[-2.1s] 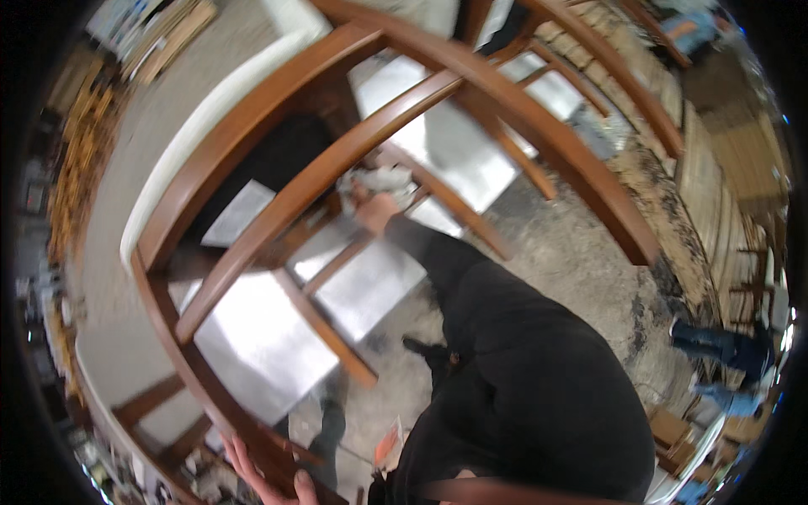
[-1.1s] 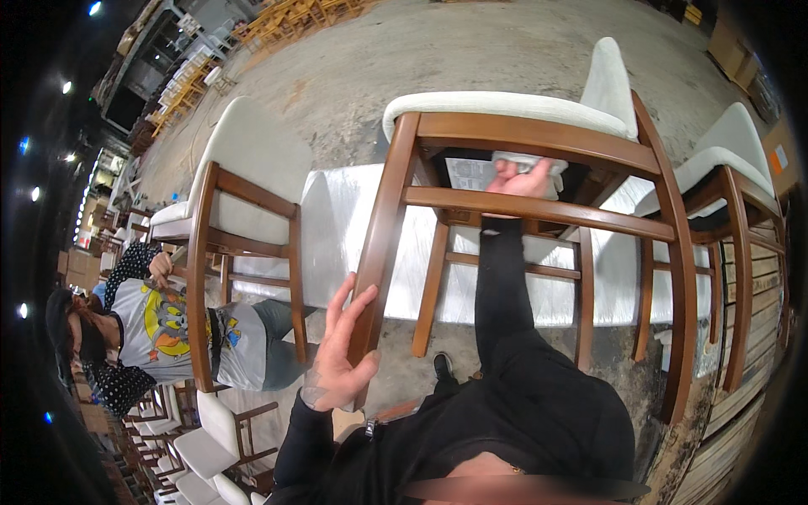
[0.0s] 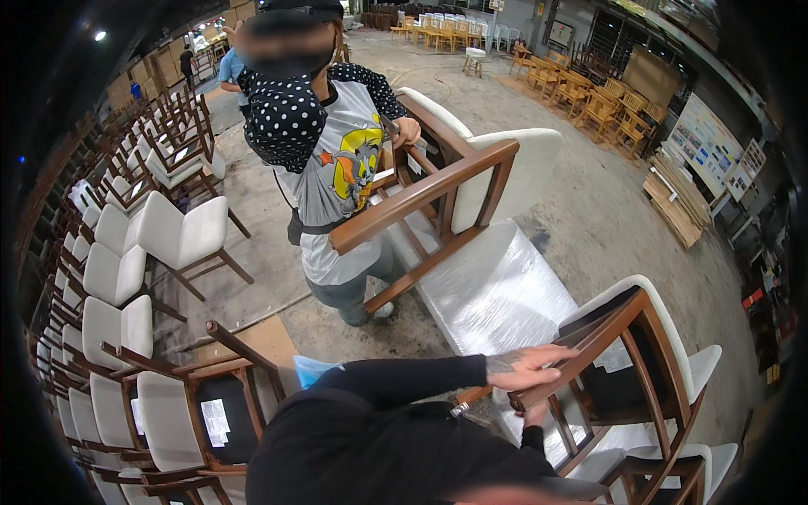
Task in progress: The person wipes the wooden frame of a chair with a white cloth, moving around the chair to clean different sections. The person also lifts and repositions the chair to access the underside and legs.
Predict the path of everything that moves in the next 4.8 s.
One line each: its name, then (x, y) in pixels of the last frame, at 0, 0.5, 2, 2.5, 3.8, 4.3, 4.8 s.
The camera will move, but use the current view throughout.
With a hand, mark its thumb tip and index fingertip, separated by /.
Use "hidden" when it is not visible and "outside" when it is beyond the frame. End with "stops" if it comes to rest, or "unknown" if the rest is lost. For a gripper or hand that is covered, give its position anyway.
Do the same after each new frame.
white cloth: (553, 387) (496, 418) (485, 440) (485, 435) (482, 429) (476, 422) (496, 428)
left hand: (555, 375)/(571, 353) (375, 292)/(367, 318) (340, 239)/(374, 219) (345, 238)/(375, 217) (465, 270)/(436, 178) (395, 227)/(457, 175) (462, 321)/(480, 337)
right hand: (534, 386)/(527, 390) (498, 414)/(498, 422) (485, 435)/(490, 440) (482, 432)/(487, 438) (481, 426)/(485, 430) (477, 420)/(480, 424) (513, 422)/(523, 420)

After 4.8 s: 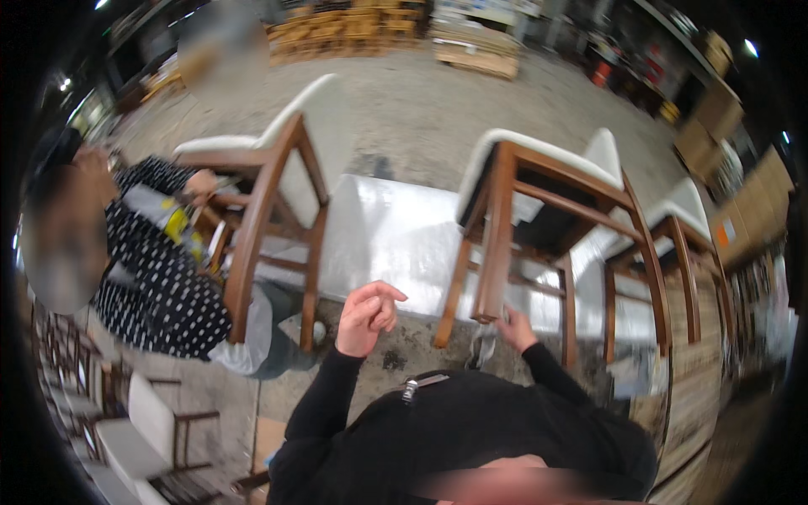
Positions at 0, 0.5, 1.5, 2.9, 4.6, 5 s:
white cloth: (487, 336) (475, 237) (486, 157) (596, 188) (640, 345) (623, 242)
left hand: (378, 301)/(405, 298) (460, 271)/(458, 250) (501, 286)/(483, 230) (490, 295)/(489, 237) (478, 283)/(482, 226) (482, 281)/(486, 224)
right hand: (494, 321)/(500, 312) (476, 263)/(464, 231) (487, 173)/(490, 158) (551, 181)/(555, 180) (644, 327)/(654, 323) (634, 233)/(632, 239)

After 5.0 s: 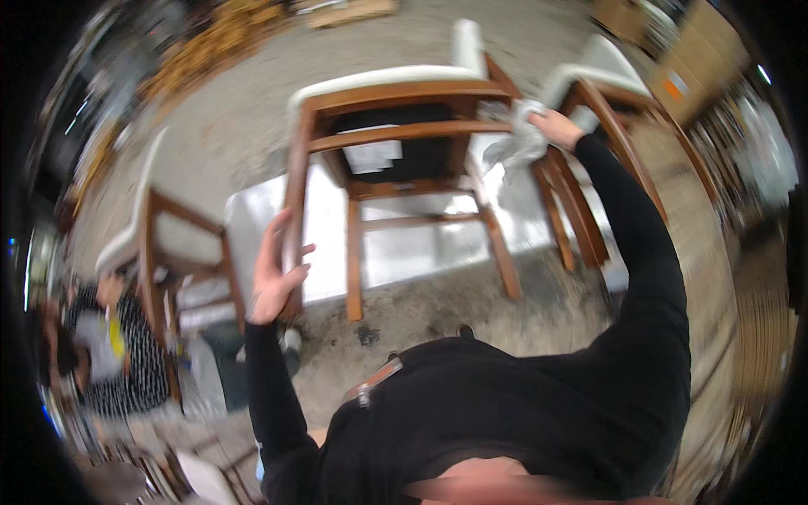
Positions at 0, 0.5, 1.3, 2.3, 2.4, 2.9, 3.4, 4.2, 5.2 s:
white cloth: (518, 133) (494, 129) (494, 128) (329, 142) (363, 137) (325, 115) (377, 148) (332, 159) (306, 153)
wooden chair with white upholstery: (404, 145) (413, 152) (398, 154) (407, 145) (403, 147) (399, 150) (402, 160) (394, 162) (412, 141)
left hand: (302, 273)/(286, 211) (298, 258)/(271, 246) (294, 254)/(277, 246) (298, 266)/(275, 258) (299, 265)/(275, 256) (303, 256)/(278, 250) (293, 255)/(277, 244) (294, 255)/(275, 243) (294, 259)/(267, 257)
right hand: (524, 117)/(530, 125) (498, 102)/(501, 76) (497, 101)/(489, 90) (354, 108)/(341, 98) (405, 100)/(390, 88) (311, 109)/(308, 108) (395, 138)/(363, 118) (322, 150)/(298, 117) (322, 156)/(294, 133)

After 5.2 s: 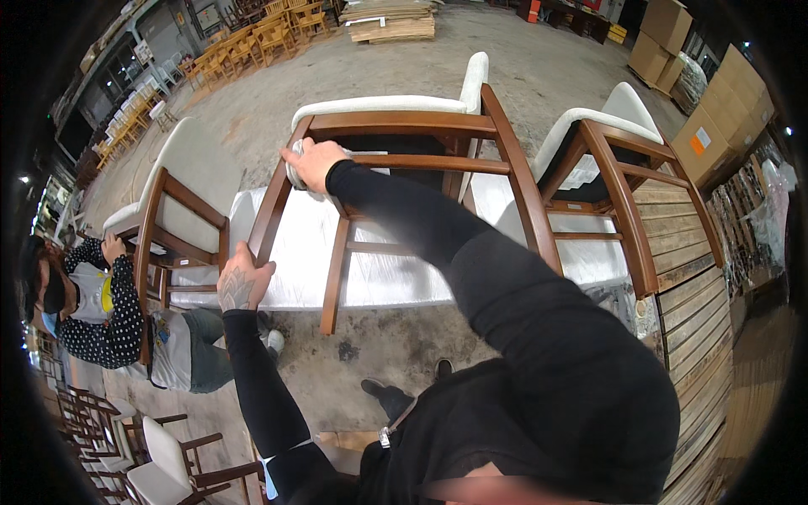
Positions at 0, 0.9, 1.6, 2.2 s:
white cloth: (298, 168) (486, 122) (474, 131) (526, 240)
wooden chair with white upholstery: (398, 170) (372, 195) (382, 191) (402, 181)
left hand: (269, 264)/(247, 256) (271, 248)/(265, 241) (277, 258)/(256, 254) (271, 262)/(248, 252)
right hand: (312, 174)/(290, 148) (495, 144)/(489, 96) (480, 135)/(492, 119) (534, 266)/(551, 221)

